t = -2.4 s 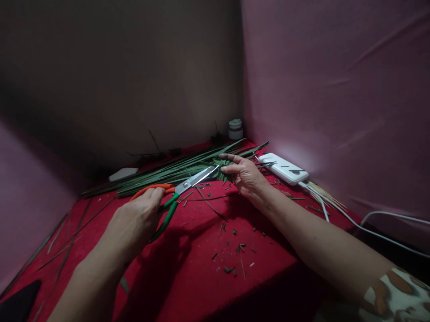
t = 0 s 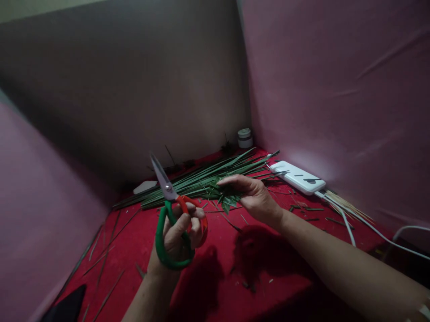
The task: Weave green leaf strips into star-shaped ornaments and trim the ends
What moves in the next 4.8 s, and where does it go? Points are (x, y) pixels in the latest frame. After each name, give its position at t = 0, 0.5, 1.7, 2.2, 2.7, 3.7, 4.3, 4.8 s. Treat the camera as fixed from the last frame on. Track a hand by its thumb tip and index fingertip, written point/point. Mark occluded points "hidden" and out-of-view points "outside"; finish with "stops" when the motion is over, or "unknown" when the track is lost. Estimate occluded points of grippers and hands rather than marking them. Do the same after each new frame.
scissors with green and orange handles: (174, 206) (192, 210) (195, 209) (196, 207) (194, 208) (191, 204) (204, 208) (204, 209)
woven green leaf ornament: (224, 193) (218, 194) (220, 196) (221, 197) (219, 198) (244, 166) (252, 165) (260, 163)
left hand: (192, 213)/(192, 207) (216, 225)/(209, 217) (219, 224)/(211, 216) (218, 225)/(210, 216) (218, 222)/(210, 217) (211, 217)/(204, 212) (220, 223)/(209, 221) (222, 224)/(212, 223)
right hand: (237, 199)/(218, 185) (234, 196)/(221, 168) (223, 196)/(220, 191) (223, 197)/(218, 198) (223, 200)/(219, 195) (244, 169)/(243, 169) (249, 167)/(246, 168) (251, 168)/(249, 166)

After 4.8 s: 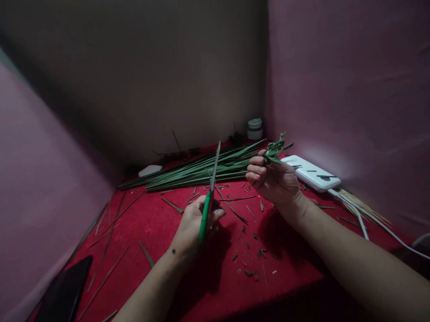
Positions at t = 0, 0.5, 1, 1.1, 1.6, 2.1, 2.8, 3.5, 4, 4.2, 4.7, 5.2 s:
scissors with green and orange handles: (210, 195) (169, 192) (163, 191) (169, 192) (170, 190) (200, 200) (210, 201) (211, 201) (208, 200) (200, 192) (207, 199) (215, 203)
woven green leaf ornament: (275, 151) (243, 175) (261, 249) (255, 259) (254, 261) (241, 225) (238, 222) (239, 223) (240, 222) (240, 224) (241, 218) (240, 216)
left hand: (229, 211)/(218, 209) (200, 192)/(192, 191) (197, 199)/(191, 190) (204, 206)/(199, 195) (204, 199)/(200, 194) (205, 210)/(206, 216) (208, 214)/(212, 219) (205, 217)/(210, 221) (206, 213)/(207, 221) (201, 207)/(202, 213) (209, 214)/(210, 218) (207, 221)/(214, 219)
right hand: (265, 156)/(263, 154) (245, 173)/(247, 174) (247, 204)/(236, 192) (236, 206)/(220, 205) (214, 215)/(215, 216) (224, 175)/(221, 166) (229, 173)/(228, 163) (231, 172)/(231, 165) (232, 172)/(231, 166) (234, 172)/(232, 168) (236, 171)/(234, 166) (236, 172)/(237, 166)

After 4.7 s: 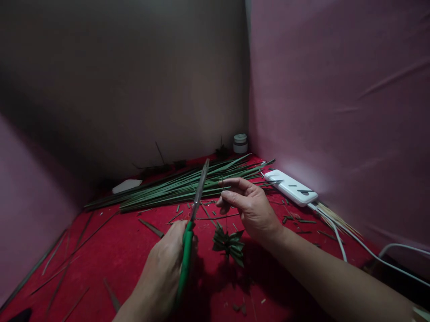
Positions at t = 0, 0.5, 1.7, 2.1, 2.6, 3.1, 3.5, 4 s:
scissors with green and orange handles: (192, 222) (201, 226) (203, 227) (196, 222) (164, 226) (151, 248) (149, 256) (149, 256)
woven green leaf ornament: (228, 244) (228, 243) (227, 246) (229, 248) (232, 247) (227, 246) (209, 257) (185, 208)
left hand: (194, 239)/(195, 243) (192, 247)/(200, 244) (195, 249)/(203, 251) (195, 241)/(194, 248) (159, 241)/(152, 248) (150, 250)/(139, 263) (206, 230)/(207, 233) (171, 202)/(167, 202)
right hand: (223, 192)/(221, 185) (224, 192)/(224, 186) (222, 194)/(222, 187) (222, 195)/(224, 189) (226, 192)/(227, 189) (222, 192)/(223, 189) (195, 200)/(196, 196) (213, 205)/(203, 199)

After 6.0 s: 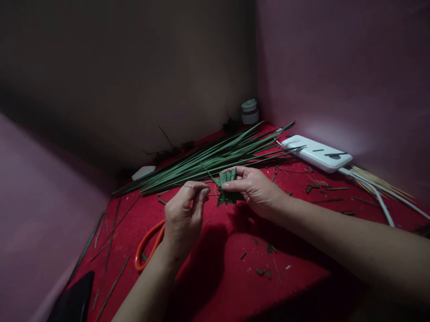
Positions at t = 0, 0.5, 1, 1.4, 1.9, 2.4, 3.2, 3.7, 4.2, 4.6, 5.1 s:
woven green leaf ornament: (228, 186) (227, 191) (225, 190) (226, 191) (226, 189) (231, 175) (231, 175) (227, 177) (223, 173) (221, 193) (215, 187)
left hand: (206, 191)/(209, 190) (213, 194)/(212, 195) (212, 196)/(213, 198) (213, 196)/(213, 198) (213, 196)/(211, 196) (195, 199)/(195, 199) (197, 201)/(194, 207) (216, 210)/(221, 209) (216, 207)/(213, 212) (201, 189)/(205, 189) (207, 193)/(201, 195)
right hand: (221, 187)/(222, 176) (220, 194)/(219, 181) (221, 196)/(217, 180) (221, 196)/(217, 182) (222, 195)/(217, 180) (229, 180)/(225, 167) (234, 178)/(230, 162) (237, 181)/(226, 164) (234, 182)/(224, 159) (233, 196)/(210, 167) (228, 181)/(219, 170)

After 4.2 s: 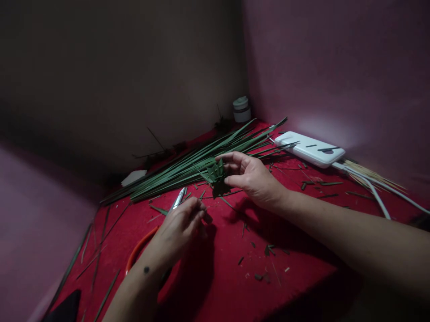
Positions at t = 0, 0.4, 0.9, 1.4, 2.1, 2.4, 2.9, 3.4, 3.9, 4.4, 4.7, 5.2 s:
woven green leaf ornament: (215, 175) (213, 197) (207, 191) (209, 191) (209, 180) (212, 169) (215, 164) (217, 166) (214, 170) (208, 182) (208, 187) (208, 194)
left hand: (209, 211)/(207, 217) (192, 194)/(198, 193) (199, 198)/(192, 200) (205, 201)/(202, 202) (178, 192)/(180, 190) (185, 195)/(184, 191) (188, 200)/(190, 195) (180, 199)/(187, 193) (177, 200)/(187, 193) (187, 207)/(196, 194) (195, 208)/(201, 195) (196, 206)/(200, 197)
right hand: (227, 184)/(216, 160) (226, 200)/(199, 170) (220, 184)/(211, 172) (216, 189)/(216, 185) (219, 180)/(218, 175) (224, 169)/(226, 164) (227, 162)/(231, 157) (227, 166)/(233, 159) (225, 169)/(228, 163) (219, 179)/(219, 173) (217, 184)/(215, 176) (216, 189)/(215, 183)

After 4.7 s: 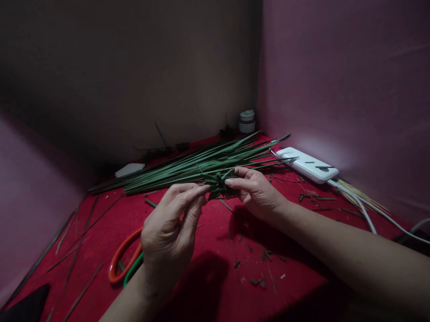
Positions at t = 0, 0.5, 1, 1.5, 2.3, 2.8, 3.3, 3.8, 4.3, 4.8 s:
woven green leaf ornament: (218, 183) (217, 190) (218, 193) (219, 193) (218, 190) (220, 190) (221, 177) (221, 177) (223, 178) (218, 183)
left hand: (204, 201)/(213, 189) (204, 200)/(211, 192) (208, 202)/(215, 192) (206, 203)/(212, 193) (212, 204)/(216, 196) (213, 206)/(219, 198) (202, 205)/(200, 207) (225, 215)/(235, 212) (224, 217)/(240, 211) (213, 195)/(218, 202)
right hand: (226, 182)/(224, 175) (224, 187)/(223, 182) (223, 191)/(223, 188) (223, 193)/(224, 188) (223, 191)/(225, 186) (223, 196)/(221, 189) (232, 179)/(238, 168) (230, 179)/(237, 170) (231, 180)/(238, 173) (227, 186)/(227, 181)

